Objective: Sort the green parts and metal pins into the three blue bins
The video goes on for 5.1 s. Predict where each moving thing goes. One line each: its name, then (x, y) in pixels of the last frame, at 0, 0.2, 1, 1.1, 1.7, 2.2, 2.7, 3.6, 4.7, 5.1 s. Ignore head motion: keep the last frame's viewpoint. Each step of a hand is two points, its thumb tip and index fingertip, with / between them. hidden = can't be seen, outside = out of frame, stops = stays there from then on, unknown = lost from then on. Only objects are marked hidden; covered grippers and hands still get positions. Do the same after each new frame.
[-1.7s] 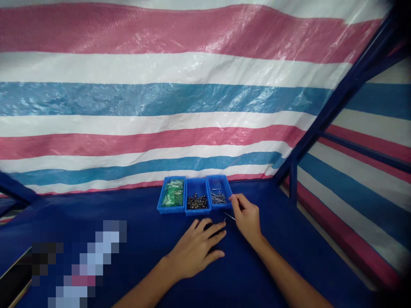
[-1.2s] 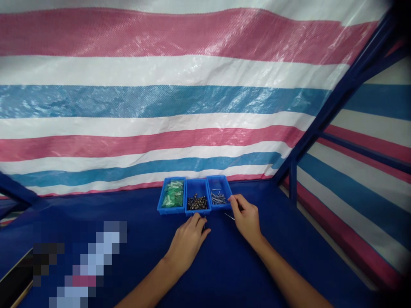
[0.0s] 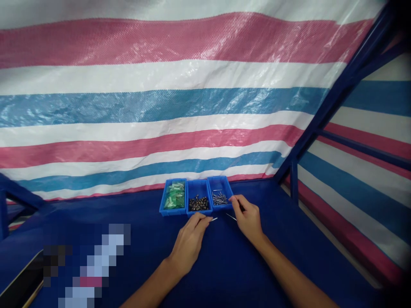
silver metal pin: (213, 220) (207, 218) (195, 203) (195, 205) (198, 206) (209, 198) (219, 191) hidden hidden hidden
silver metal pin: (231, 216) (231, 216) (231, 216) (231, 216) (231, 216) (231, 216) (231, 216) (224, 224) (208, 221) (220, 206)
left hand: (207, 225)/(216, 219) (206, 220)/(209, 221) (192, 208)/(191, 208) (193, 208)/(191, 204) (196, 212)/(196, 207) (192, 204)/(192, 205) (214, 193)/(216, 193) (208, 225)/(213, 222) (207, 221)/(207, 229) (212, 227)/(213, 230)
right hand: (234, 198)/(229, 202) (234, 198)/(230, 201) (240, 194)/(235, 198) (242, 192)/(239, 194) (236, 206)/(237, 210) (236, 205)/(237, 209) (237, 204)/(237, 207) (232, 230)/(230, 230) (211, 220)/(208, 225) (224, 209)/(219, 207)

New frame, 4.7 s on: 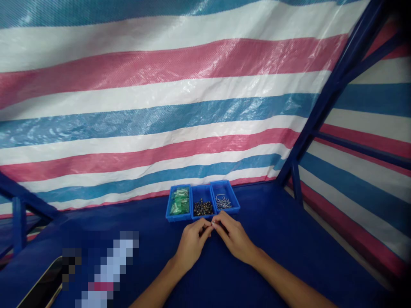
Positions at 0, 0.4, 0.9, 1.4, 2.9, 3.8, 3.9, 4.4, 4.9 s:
blue bin with dark metal parts: (203, 202) (203, 202) (203, 202) (203, 202) (202, 203) (206, 208) stops
silver metal pin: (213, 225) (224, 209) (224, 202) (223, 202) hidden hidden hidden hidden hidden
left hand: (213, 225)/(212, 233) (217, 231)/(219, 234) (219, 235)/(221, 235) (217, 233)/(219, 233) (196, 220)/(204, 214) (202, 227)/(211, 221) (203, 227)/(211, 221) (209, 226)/(200, 206) (205, 222)/(201, 209)
right hand: (216, 224)/(213, 229) (228, 212)/(223, 211) (230, 205)/(226, 203) (230, 205)/(228, 202) (234, 203)/(232, 199) (242, 198)/(242, 195) stops

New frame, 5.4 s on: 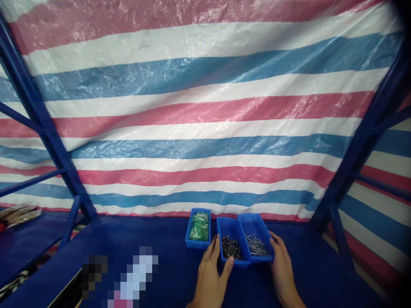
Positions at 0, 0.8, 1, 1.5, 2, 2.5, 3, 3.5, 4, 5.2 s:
blue bin with dark metal parts: (231, 241) (228, 242) (234, 245) (241, 265) (241, 267) (242, 269) (242, 264) (242, 267) (244, 262) (240, 259)
blue bin for silver pins: (256, 238) (253, 237) (257, 234) (255, 232) (249, 233) (248, 235) (249, 233) (251, 237) (270, 228) (276, 237)
left hand: (228, 258)/(220, 236) (229, 258)/(219, 234) (232, 260)/(224, 238) (232, 256)/(234, 242) (228, 249)/(234, 244) (228, 248)/(234, 246) (226, 247)/(232, 246) (231, 252)/(234, 246) (229, 252)/(230, 250) (226, 249)/(228, 247)
right hand: (271, 238)/(266, 232) (268, 235)/(264, 230) (273, 236)/(270, 229) (271, 238)/(274, 225) (259, 245)/(265, 226) (258, 248)/(262, 228) (257, 251)/(262, 229) (258, 258)/(264, 238) (286, 237)/(291, 226) (251, 251)/(249, 229)

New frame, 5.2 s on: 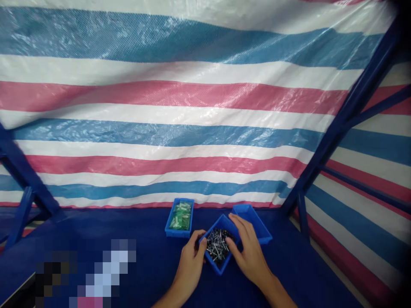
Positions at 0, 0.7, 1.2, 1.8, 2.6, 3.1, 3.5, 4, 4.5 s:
blue bin with dark metal parts: (220, 244) (217, 251) (221, 243) (217, 235) (215, 239) (215, 238) (214, 241) (216, 235) (215, 237)
left hand: (206, 236)/(208, 234) (217, 251)/(211, 236) (215, 250)/(205, 227) (203, 238)/(193, 220) (200, 235)/(193, 219) (199, 235)/(194, 220) (198, 233)/(195, 220) (202, 236)/(199, 223) (208, 240)/(197, 226)
right hand: (230, 237)/(230, 216) (227, 241)/(219, 224) (221, 239)/(224, 223) (221, 251)/(221, 222) (217, 255)/(217, 225) (217, 254)/(218, 224) (217, 259)/(219, 223) (224, 238)/(230, 216) (229, 233)/(229, 213)

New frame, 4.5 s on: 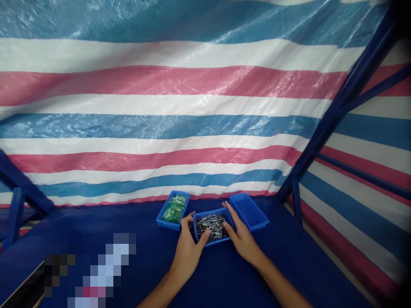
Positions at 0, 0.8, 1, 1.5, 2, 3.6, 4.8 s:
left hand: (206, 229)/(195, 217) (212, 244)/(195, 219) (211, 241)/(192, 215) (210, 248)/(201, 216) (212, 247)/(201, 220) (208, 232)/(195, 213) (217, 261)/(202, 216)
right hand: (226, 222)/(226, 203) (233, 215)/(228, 205) (232, 214)/(227, 204) (232, 214)/(226, 206) (227, 218)/(226, 206) (216, 214)/(211, 207) (221, 213)/(211, 210)

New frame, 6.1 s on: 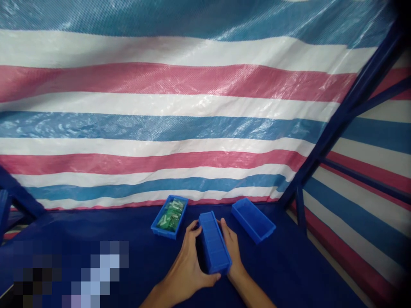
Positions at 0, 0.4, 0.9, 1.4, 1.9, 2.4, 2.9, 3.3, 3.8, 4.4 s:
left hand: (215, 276)/(202, 227) (214, 276)/(203, 226) (216, 279)/(204, 226) (216, 281)/(204, 227) (217, 282)/(205, 227) (216, 282)/(206, 227) (215, 282)/(206, 226) (213, 282)/(204, 225) (209, 281)/(201, 223) (207, 278)/(200, 222)
right hand: (220, 219)/(210, 223) (218, 220)/(210, 226) (219, 222)/(210, 220) (216, 227)/(212, 220) (215, 230)/(212, 221) (214, 232)/(212, 221) (215, 231)/(212, 221) (220, 224)/(214, 218) (221, 223)/(215, 217) (223, 221)/(218, 215)

